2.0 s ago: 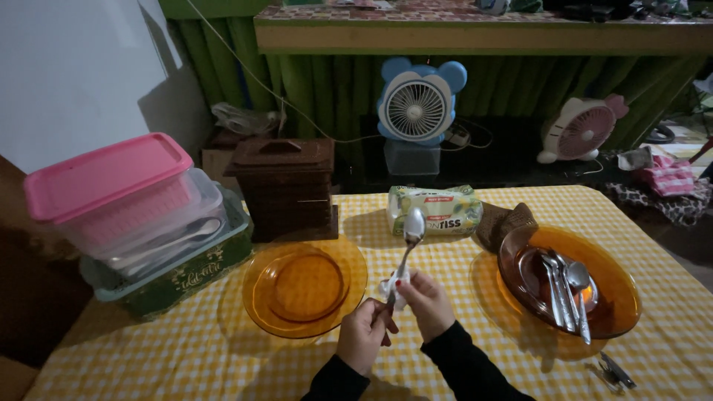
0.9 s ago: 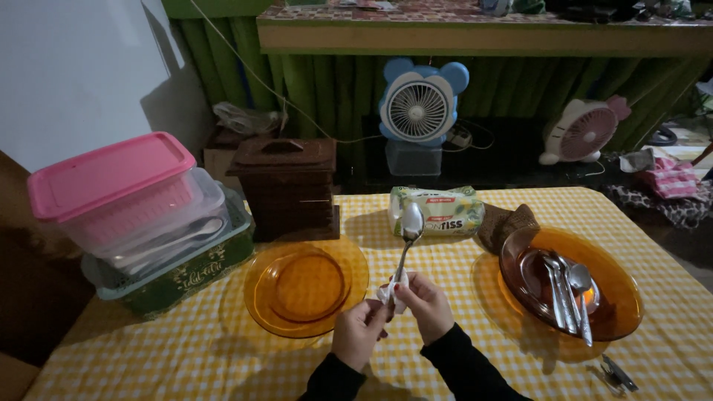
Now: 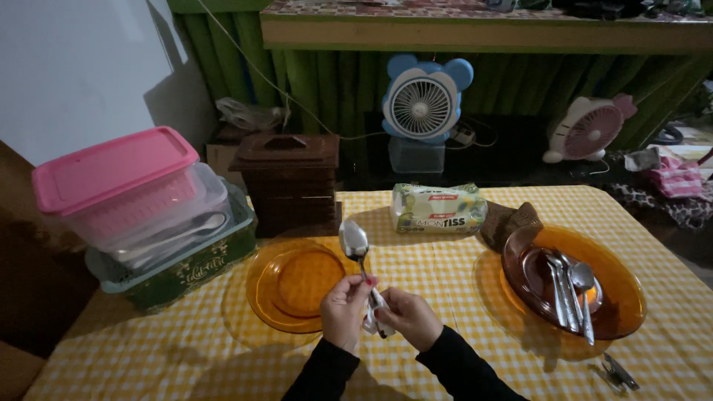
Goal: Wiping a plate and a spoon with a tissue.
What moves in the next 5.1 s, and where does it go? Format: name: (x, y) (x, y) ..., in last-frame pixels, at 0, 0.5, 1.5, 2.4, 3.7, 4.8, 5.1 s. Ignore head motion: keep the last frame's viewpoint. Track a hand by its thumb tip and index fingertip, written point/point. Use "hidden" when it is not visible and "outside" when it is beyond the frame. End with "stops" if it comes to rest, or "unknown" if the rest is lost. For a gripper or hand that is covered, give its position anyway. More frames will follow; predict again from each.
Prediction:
metal spoon: (364, 274) (347, 268) (405, 275) (415, 256) (416, 256) (374, 267) (365, 264)
crumpled white tissue: (377, 313) (369, 327) (397, 285) (399, 287) (401, 288) (384, 309) (376, 311)
left hand: (368, 284)/(372, 279) (347, 277)/(354, 272) (392, 306)/(393, 299) (392, 306)/(397, 308) (391, 308)/(397, 308) (376, 295)/(380, 288) (367, 291)/(372, 282)
right hand: (379, 315)/(379, 312) (373, 328)/(372, 324) (404, 284)/(395, 278) (406, 284)/(403, 281) (408, 283)/(403, 281) (382, 306)/(380, 304) (375, 313)/(376, 312)

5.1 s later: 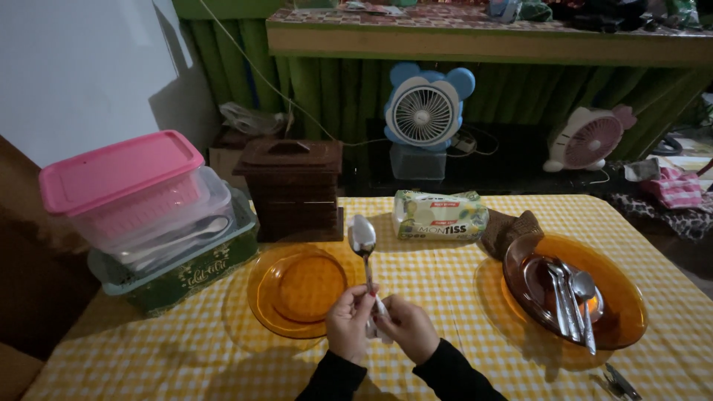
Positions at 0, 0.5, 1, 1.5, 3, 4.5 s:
metal spoon: (368, 271) (360, 263) (405, 294) (399, 294) (411, 286) (406, 294)
crumpled white tissue: (378, 317) (394, 299) (424, 265) (403, 277) (438, 257) (429, 264)
left hand: (369, 298)/(374, 289) (358, 292)/(364, 286) (390, 317)/(401, 308) (387, 316)/(396, 306) (388, 311)/(398, 308) (390, 321)/(399, 313)
right hand: (377, 320)/(378, 318) (399, 301)/(398, 294) (430, 275)/(428, 261) (403, 291)/(397, 280) (441, 270)/(436, 260) (437, 268)/(429, 257)

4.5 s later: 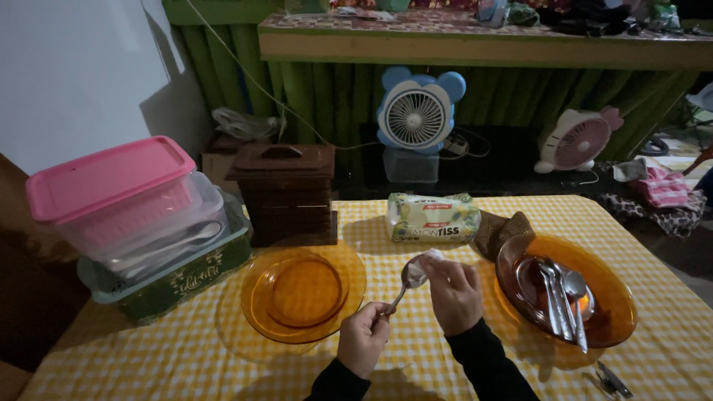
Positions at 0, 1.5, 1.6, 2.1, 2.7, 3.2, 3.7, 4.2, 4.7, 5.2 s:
metal spoon: (401, 295) (392, 293) (391, 293) (397, 297) (388, 296) (384, 287) (396, 293) stops
crumpled white tissue: (423, 265) (397, 279) (395, 279) (416, 267) (393, 279) (371, 302) (403, 275) (406, 271) (419, 267) (400, 280)
left hand: (385, 322)/(394, 315) (380, 320)/(388, 312) (379, 319)/(387, 312) (383, 323)/(391, 317) (369, 313)/(376, 296) (355, 299)/(373, 292) (387, 315)/(391, 313) (387, 317)/(390, 316) stops
right hand: (431, 269)/(423, 258) (399, 292)/(391, 278) (399, 293)/(391, 280) (423, 274)/(416, 267) (398, 295)/(390, 281) (373, 311)/(370, 307) (408, 285)/(399, 273) (407, 284)/(401, 274) (424, 273)/(417, 263) (402, 292)/(396, 281)

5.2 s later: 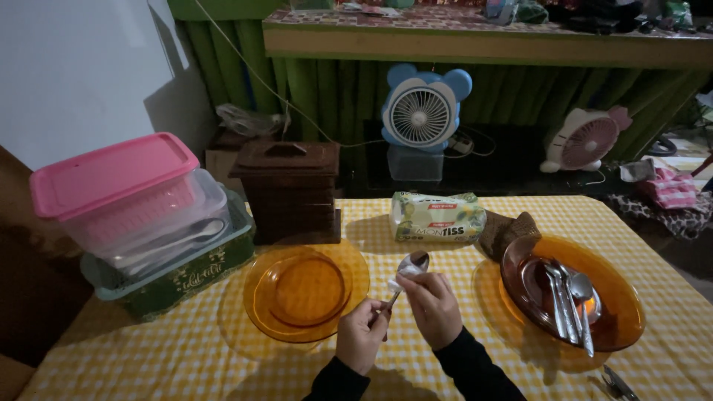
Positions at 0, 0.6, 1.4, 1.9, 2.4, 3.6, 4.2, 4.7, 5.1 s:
crumpled white tissue: (403, 277) (434, 259) (409, 270) (411, 274) (408, 269) (410, 272) (407, 270) (412, 272) (420, 263)
right hand: (405, 289)/(399, 278) (437, 269)/(435, 260) (410, 287)/(403, 275) (417, 284)/(409, 271) (413, 287)/(404, 274) (412, 285)/(405, 275) (408, 288)/(402, 277) (416, 281)/(411, 267) (434, 273)/(431, 257)

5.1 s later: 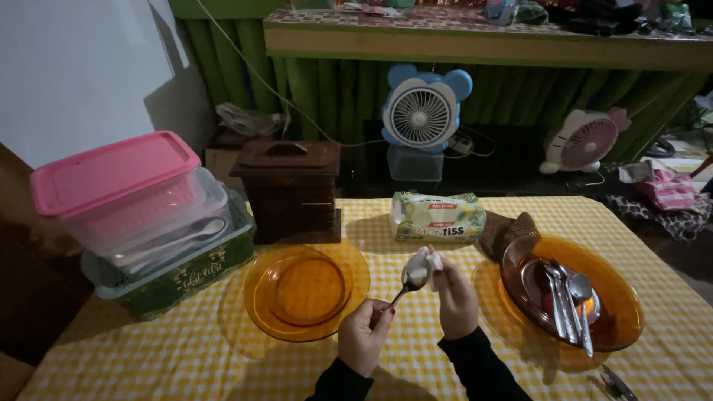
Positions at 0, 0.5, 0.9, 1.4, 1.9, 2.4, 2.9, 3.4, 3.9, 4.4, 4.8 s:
metal spoon: (401, 294) (395, 285) (414, 290) (428, 280) (422, 268) (426, 271) (425, 271) (425, 263) (387, 282) (376, 281) (361, 279)
crumpled white tissue: (422, 265) (394, 290) (410, 290) (427, 279) (399, 297) (413, 287) (407, 292) (400, 298) (386, 320) (379, 326) (378, 330)
left hand: (391, 315)/(390, 315) (385, 313)/(387, 303) (395, 319)/(397, 316) (396, 321)/(399, 325) (389, 315)/(394, 316) (394, 320)/(398, 325) (390, 320)/(395, 324) (387, 314)/(388, 317) (384, 307)/(388, 298) (373, 303)/(382, 298) (365, 299)/(371, 296)
right hand: (436, 275)/(433, 259) (405, 297)/(397, 283) (421, 289)/(412, 278) (436, 279)/(428, 271) (406, 297)/(399, 296) (422, 286)/(413, 279) (418, 290)/(408, 284) (407, 296)/(401, 295) (385, 320)/(383, 321) (376, 329)/(379, 330) (380, 338)/(393, 339)

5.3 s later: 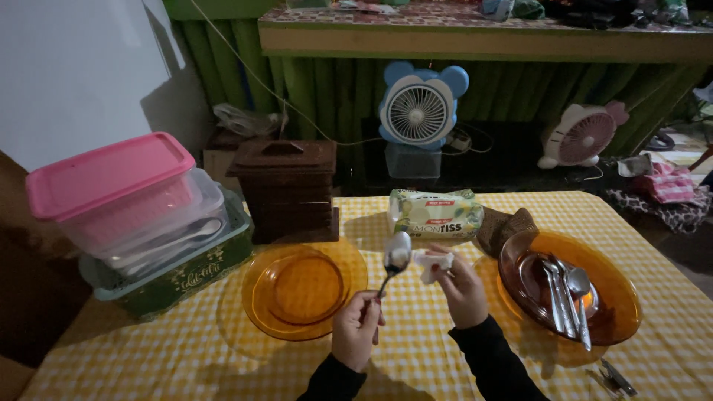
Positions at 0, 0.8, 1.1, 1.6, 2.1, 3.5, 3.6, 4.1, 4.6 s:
metal spoon: (384, 286) (393, 292) (394, 292) (399, 295) (396, 292) stops
crumpled white tissue: (433, 264) (401, 277) (405, 274) (421, 263) (431, 263) (417, 266) (414, 268) (400, 279) (413, 267)
left hand: (376, 304)/(383, 300) (382, 312)/(390, 307) (382, 312)/(390, 306) (384, 317)/(392, 312) (387, 312)/(390, 310) (382, 318)/(387, 310) stops
right hand: (435, 273)/(429, 255) (404, 293)/(395, 277) (404, 295)/(396, 277) (432, 274)/(422, 258) (443, 271)/(431, 260) (426, 274)/(417, 254) (424, 273)/(413, 258) (406, 290)/(395, 273) (416, 273)/(412, 261)

